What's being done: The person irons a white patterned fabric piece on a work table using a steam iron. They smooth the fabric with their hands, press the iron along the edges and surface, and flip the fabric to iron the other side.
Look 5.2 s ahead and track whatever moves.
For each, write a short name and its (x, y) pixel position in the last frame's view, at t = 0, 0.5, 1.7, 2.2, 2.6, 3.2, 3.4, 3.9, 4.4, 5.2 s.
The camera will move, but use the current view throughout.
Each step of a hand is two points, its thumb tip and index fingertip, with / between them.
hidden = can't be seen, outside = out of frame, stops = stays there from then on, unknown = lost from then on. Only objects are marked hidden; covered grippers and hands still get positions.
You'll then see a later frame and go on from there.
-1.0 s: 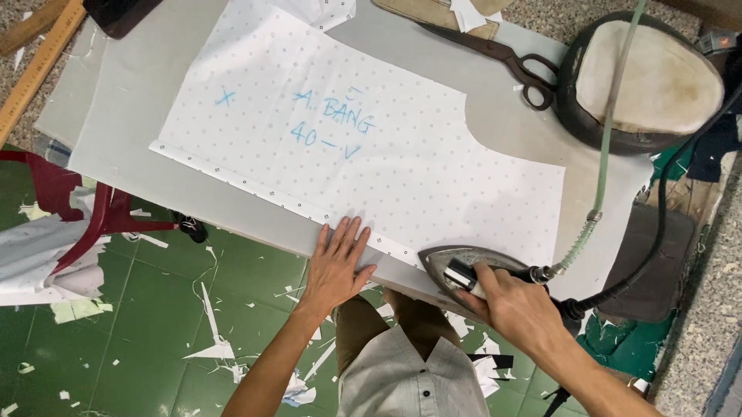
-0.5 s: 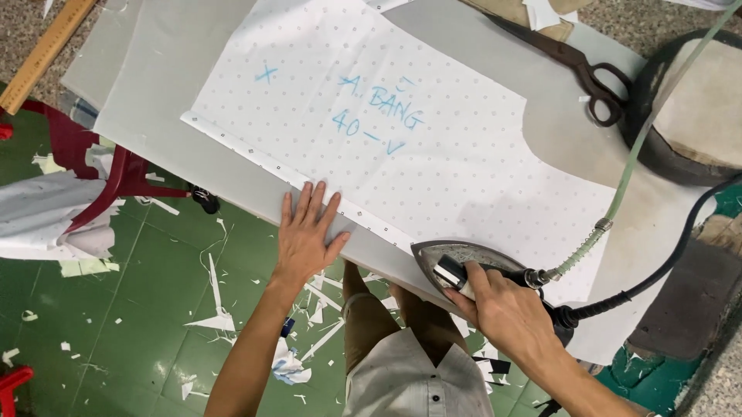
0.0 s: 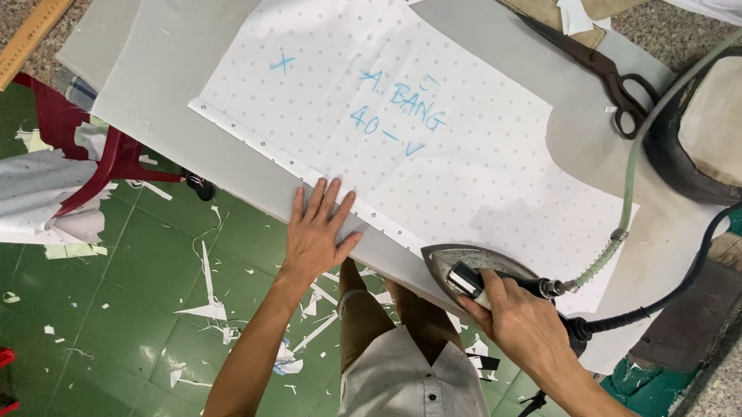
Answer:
steam iron with hose and cord: (487, 281) (455, 263) (429, 246) (429, 246) (416, 237) (371, 207) (372, 207) (368, 205) (361, 200) (431, 250)
left hand: (361, 230)/(353, 192) (360, 227)/(351, 190) (316, 201)/(306, 166) (317, 200)/(307, 164) (315, 198)/(305, 163) (268, 168)/(258, 133) (268, 169)/(257, 133) (266, 166)/(256, 129) (295, 188)/(282, 146) (295, 189)/(289, 152)
right hand: (463, 302)/(486, 274) (428, 275)/(454, 253) (407, 265)/(422, 230) (407, 265)/(423, 231) (393, 253)/(416, 227) (346, 220)/(372, 197) (348, 220)/(374, 197) (345, 220)/(370, 193) (336, 214)/(364, 187) (410, 265)/(433, 238)

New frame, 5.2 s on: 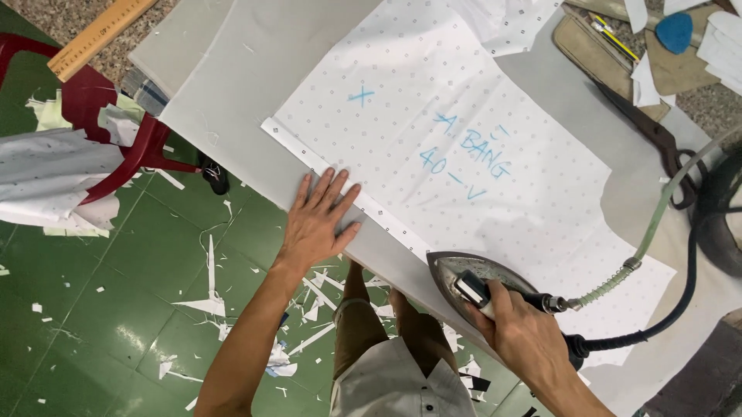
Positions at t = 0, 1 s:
steam iron with hose and cord: (490, 298) (519, 326)
left hand: (360, 220)/(359, 184) (375, 234)/(373, 198)
right hand: (469, 310)/(492, 285) (496, 337)/(519, 312)

